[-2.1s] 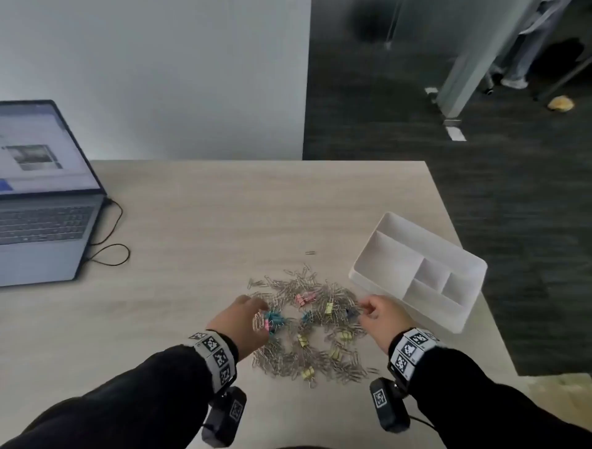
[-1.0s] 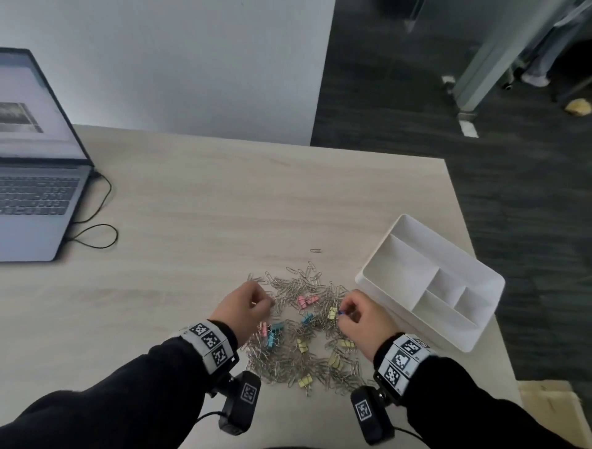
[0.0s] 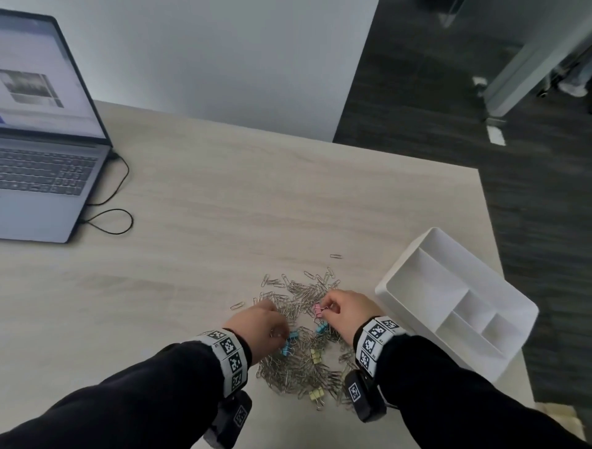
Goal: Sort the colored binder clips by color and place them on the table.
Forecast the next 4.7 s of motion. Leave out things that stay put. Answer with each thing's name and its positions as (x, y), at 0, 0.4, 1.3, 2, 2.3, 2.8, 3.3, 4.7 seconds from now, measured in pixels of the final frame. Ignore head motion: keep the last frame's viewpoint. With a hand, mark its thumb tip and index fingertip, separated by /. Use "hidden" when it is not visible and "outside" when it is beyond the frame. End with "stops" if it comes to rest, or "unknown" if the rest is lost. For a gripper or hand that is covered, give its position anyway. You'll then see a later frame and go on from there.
teal binder clip: (322, 328) (322, 328) (322, 328) (322, 328) (322, 328) (322, 328) (322, 323) (204, 321)
teal binder clip: (293, 335) (293, 335) (293, 335) (293, 335) (293, 335) (290, 337) (287, 339) (155, 324)
left hand: (289, 336)/(291, 333) (285, 321)/(286, 324) (205, 306)/(209, 292) (234, 303)/(237, 281) (286, 341)/(299, 318) (301, 343)/(304, 339) (281, 332)/(290, 325) (148, 331)/(149, 325)
right hand: (321, 309)/(323, 309) (332, 313)/(333, 318) (314, 324)/(325, 316) (331, 319)/(329, 314) (339, 315)/(345, 321) (332, 327)/(342, 331) (324, 323)/(328, 325) (208, 316)/(205, 316)

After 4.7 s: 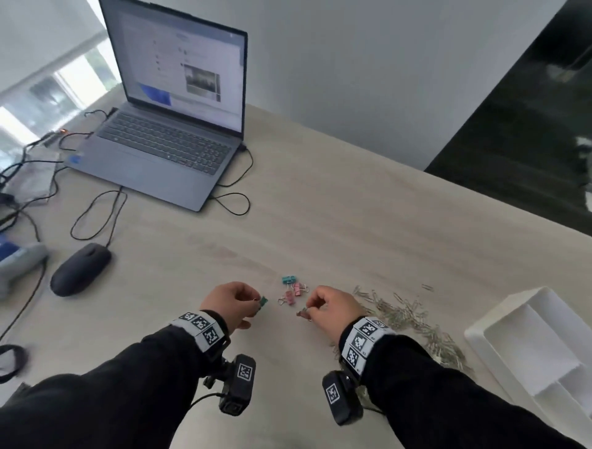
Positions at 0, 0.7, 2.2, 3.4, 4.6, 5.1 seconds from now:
yellow binder clip: hidden hidden (444, 369) (444, 369) (439, 367) (323, 339)
yellow binder clip: (394, 417) (394, 417) (394, 417) hidden (330, 346) (304, 334)
left hand: (255, 306)/(258, 301) (338, 327)/(335, 318) (410, 382)/(409, 385) (406, 420)/(404, 419) (334, 354)/(335, 354) (268, 330)/(271, 324)
right hand: (309, 309)/(309, 308) (332, 274)/(311, 296) (451, 418)/(443, 406) (439, 419)/(438, 424) (448, 367)/(443, 370) (333, 339)/(332, 340)

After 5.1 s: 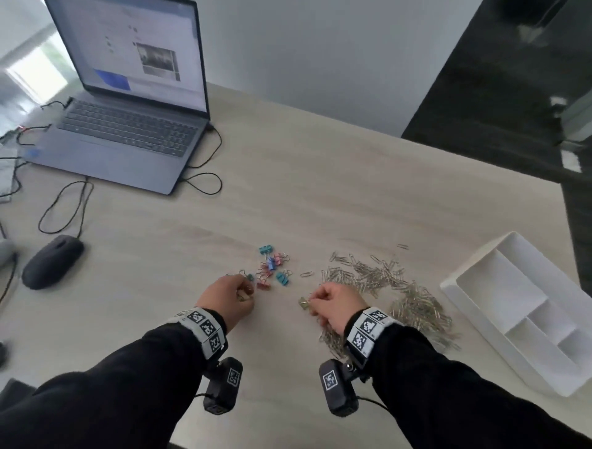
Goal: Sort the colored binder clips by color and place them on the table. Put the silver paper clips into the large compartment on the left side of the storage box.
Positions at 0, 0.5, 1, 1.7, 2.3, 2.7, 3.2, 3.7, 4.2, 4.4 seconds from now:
pile of silver paper clips: (393, 301) (393, 301) (393, 301) (393, 320) (400, 319) (402, 320) (402, 316) (418, 320) (437, 308) (437, 308)
yellow binder clip: (304, 303) (277, 296) stops
yellow binder clip: (285, 300) (261, 293) (237, 285) stops
left hand: (249, 300)/(252, 294) (249, 285)/(254, 270) (339, 339)/(348, 280) (367, 345)/(387, 302) (375, 326)/(378, 321) (374, 325)/(375, 322) (366, 324)/(369, 321) (383, 319)/(388, 320) (452, 331)/(459, 330) (472, 326)/(483, 322)
right hand: (314, 302)/(313, 303) (303, 292)/(299, 287) (397, 350)/(430, 318) (407, 350)/(409, 304) (420, 342)/(420, 335) (458, 316)/(463, 314) (478, 286)/(479, 281) (488, 291)/(482, 286) (452, 300)/(418, 308) (461, 301)/(439, 301)

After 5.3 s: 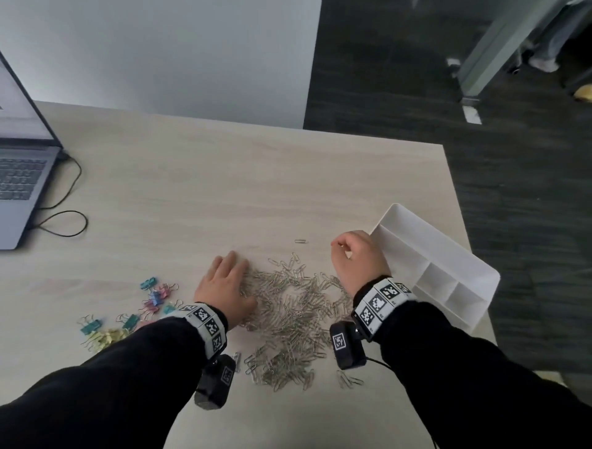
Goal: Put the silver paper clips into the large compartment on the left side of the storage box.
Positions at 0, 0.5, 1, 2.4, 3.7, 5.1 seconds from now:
white storage box: (430, 267) (430, 267) (430, 267) (430, 267) (430, 267) (404, 258)
pile of silver paper clips: (291, 319) (283, 318) (280, 333) (285, 336) (305, 349) (299, 346)
left hand: (256, 294)/(246, 254) (262, 309)/(262, 262) (275, 308)/(273, 258) (264, 326)/(241, 277) (287, 338)/(289, 330) (266, 340)/(269, 333)
right hand: (337, 245)/(334, 251) (305, 251)/(300, 234) (298, 327)/(285, 292) (311, 326)/(324, 285) (325, 338)/(322, 331) (355, 282)/(346, 281)

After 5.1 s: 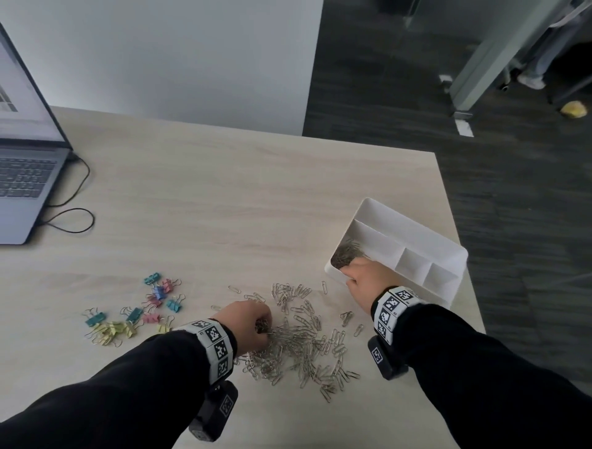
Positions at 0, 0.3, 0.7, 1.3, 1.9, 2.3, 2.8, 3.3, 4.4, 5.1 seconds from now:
white storage box: (399, 256) (360, 237) stops
pile of silver paper clips: (298, 341) (294, 342) (292, 344) (292, 344) (292, 344) (292, 344) (279, 342) (285, 340) (294, 346) (308, 353)
left hand: (266, 333)/(269, 327) (259, 337)/(263, 329) (273, 319)/(275, 314) (332, 255)/(330, 250) (305, 260)/(311, 258) (243, 310)/(239, 272) (254, 333)/(252, 293) (269, 362)/(278, 306) (270, 338)/(277, 331) (308, 292)/(311, 287)
right hand: (352, 279)/(343, 278) (324, 271)/(309, 267) (320, 297)/(315, 292) (362, 346)/(354, 328) (336, 355)/(331, 324) (321, 327)/(322, 296) (301, 341)/(291, 306) (293, 365)/(292, 309) (326, 271)/(324, 267) (353, 274)/(341, 273)

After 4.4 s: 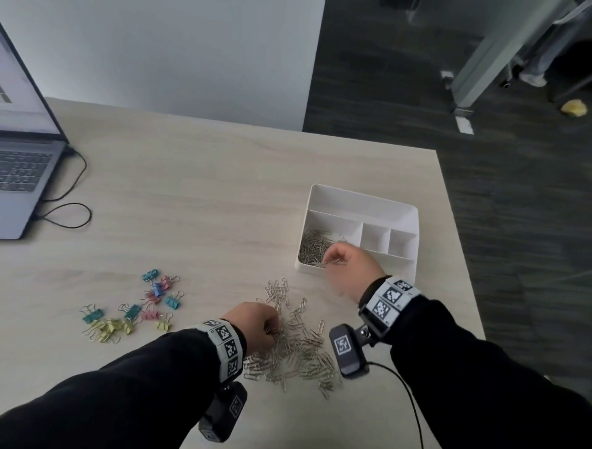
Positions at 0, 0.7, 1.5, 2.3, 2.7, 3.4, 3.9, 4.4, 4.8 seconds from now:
pile of silver paper clips: (293, 344) (307, 353) (307, 353) (287, 357) (280, 354) (290, 360) (289, 361) (294, 339) (297, 340)
left hand: (269, 336)/(275, 329) (308, 291)/(311, 286) (280, 279)/(284, 277) (266, 347)/(278, 317) (229, 333)/(226, 314) (254, 333)/(247, 325) (272, 393)/(275, 319) (282, 338)/(284, 328) (283, 328)/(287, 321)
right hand: (326, 270)/(324, 266) (353, 274)/(341, 272) (336, 373)/(336, 353) (309, 352)/(293, 337) (287, 304)/(283, 277) (306, 363)/(295, 325) (307, 394)/(296, 328) (301, 345)/(296, 330) (317, 332)/(310, 329)

